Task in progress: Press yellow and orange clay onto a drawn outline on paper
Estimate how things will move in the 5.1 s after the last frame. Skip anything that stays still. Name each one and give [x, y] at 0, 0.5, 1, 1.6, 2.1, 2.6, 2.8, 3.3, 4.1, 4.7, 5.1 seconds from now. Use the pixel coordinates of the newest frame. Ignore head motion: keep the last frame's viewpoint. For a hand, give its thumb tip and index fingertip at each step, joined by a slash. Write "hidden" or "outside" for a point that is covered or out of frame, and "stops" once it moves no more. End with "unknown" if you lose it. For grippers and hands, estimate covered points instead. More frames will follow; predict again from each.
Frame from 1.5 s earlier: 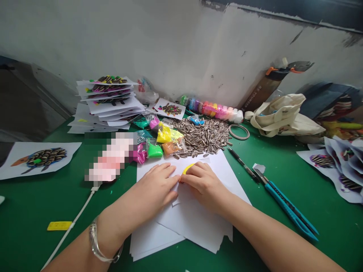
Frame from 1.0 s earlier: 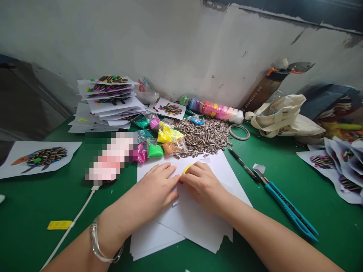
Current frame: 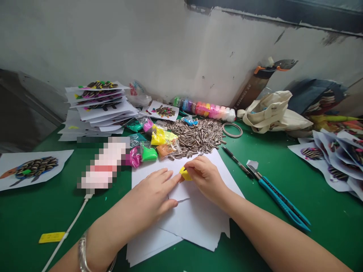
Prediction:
small paper with yellow and orange clay figure: [187, 178] [187, 178] [187, 178] [187, 178] [187, 178] [187, 178] [188, 174] [192, 172] stops
left hand: [175, 200]/[184, 180] [171, 202]/[179, 178] [174, 200]/[180, 183] [172, 201]/[178, 185] [171, 201]/[182, 181] [175, 203]/[182, 178] [175, 203]/[184, 177] [172, 203]/[184, 178] [174, 198]/[179, 172] [171, 196]/[178, 173] [170, 194]/[180, 175]
right hand: [190, 167]/[184, 170] [189, 168]/[184, 171] [185, 170]/[181, 174] [179, 172]/[179, 179] [188, 174]/[182, 180] [193, 170]/[188, 175] [193, 169]/[189, 173] [202, 160]/[197, 162] [205, 157]/[201, 158] [202, 157]/[198, 159] [201, 158]/[197, 161]

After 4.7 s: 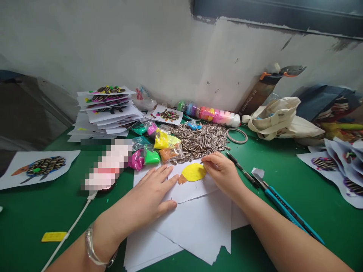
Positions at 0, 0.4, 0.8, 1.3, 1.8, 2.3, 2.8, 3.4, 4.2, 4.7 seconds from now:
small paper with yellow and orange clay figure: [194, 177] [194, 177] [194, 178] [195, 178] [195, 178] [190, 177] stops
left hand: [172, 201]/[180, 178] [172, 199]/[182, 180] [180, 208]/[186, 181] [182, 208]/[186, 181] [184, 210]/[188, 178] [179, 199]/[181, 189] [175, 196]/[178, 189] [176, 196]/[176, 190] [175, 196]/[178, 186] [175, 195]/[178, 188]
right hand: [205, 162]/[201, 164] [204, 164]/[200, 167] [204, 163]/[199, 165] [208, 161]/[205, 160] [207, 162]/[204, 161] [192, 182]/[182, 185] [186, 183]/[179, 187] [190, 185]/[180, 188] [190, 185]/[180, 190] [191, 179]/[180, 180]

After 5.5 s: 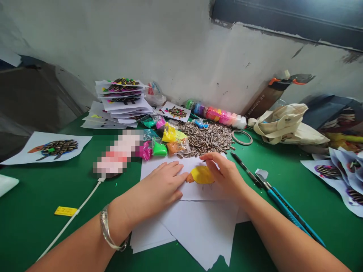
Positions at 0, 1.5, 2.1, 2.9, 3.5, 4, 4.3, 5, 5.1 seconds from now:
left hand: [179, 192]/[189, 181] [182, 190]/[185, 186] [180, 190]/[192, 175] [181, 190]/[191, 179] [182, 194]/[187, 183] [181, 201]/[188, 183] [184, 202]/[188, 183] [185, 198]/[189, 179] [186, 198]/[190, 179]
right hand: [208, 160]/[201, 160] [198, 168]/[193, 172] [187, 176]/[183, 179] [188, 176]/[182, 179] [202, 161]/[195, 164] stops

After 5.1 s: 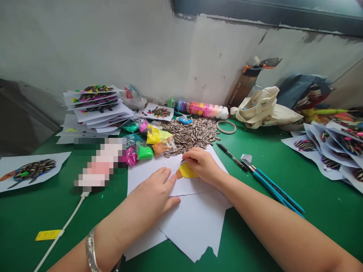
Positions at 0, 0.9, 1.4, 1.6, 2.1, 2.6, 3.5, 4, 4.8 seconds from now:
small paper with yellow and orange clay figure: [188, 173] [188, 173] [188, 173] [188, 173] [188, 173] [181, 181] [167, 181] stops
left hand: [176, 197]/[178, 178] [177, 191]/[178, 174] [178, 189]/[177, 174] [176, 191]/[176, 177] [174, 193]/[176, 179] [171, 189]/[175, 181] [165, 192]/[171, 161] stops
right hand: [188, 158]/[182, 162] [188, 158]/[182, 162] [188, 158]/[182, 162] [188, 158]/[182, 162] [188, 158]/[182, 162] [176, 171]/[173, 177] [171, 171]/[170, 178] stops

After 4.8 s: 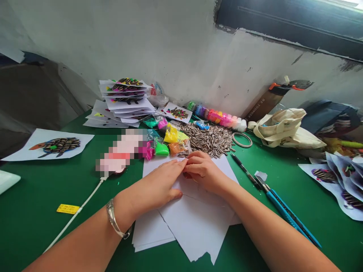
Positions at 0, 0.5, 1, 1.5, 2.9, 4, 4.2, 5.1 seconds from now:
left hand: [180, 191]/[188, 164] [179, 191]/[189, 164] [181, 191]/[188, 163] [180, 192]/[186, 167] [131, 144]/[143, 138] [182, 186]/[183, 172] stops
right hand: [186, 171]/[186, 179] [185, 173]/[183, 179] [189, 169]/[185, 178] [190, 169]/[187, 176] [196, 162]/[191, 167] [183, 172]/[183, 176] stops

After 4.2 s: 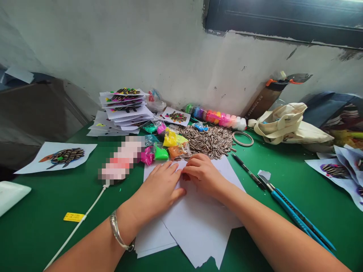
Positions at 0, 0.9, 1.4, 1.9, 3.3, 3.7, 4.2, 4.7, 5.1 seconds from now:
left hand: [183, 190]/[184, 175] [183, 190]/[183, 177] [184, 191]/[183, 176] [185, 193]/[187, 175] [181, 202]/[181, 174] [183, 209]/[183, 178] [189, 214]/[182, 178] [188, 215]/[183, 179] [187, 211]/[185, 177]
right hand: [183, 174]/[184, 179] [183, 175]/[184, 180] [195, 162]/[189, 166] stops

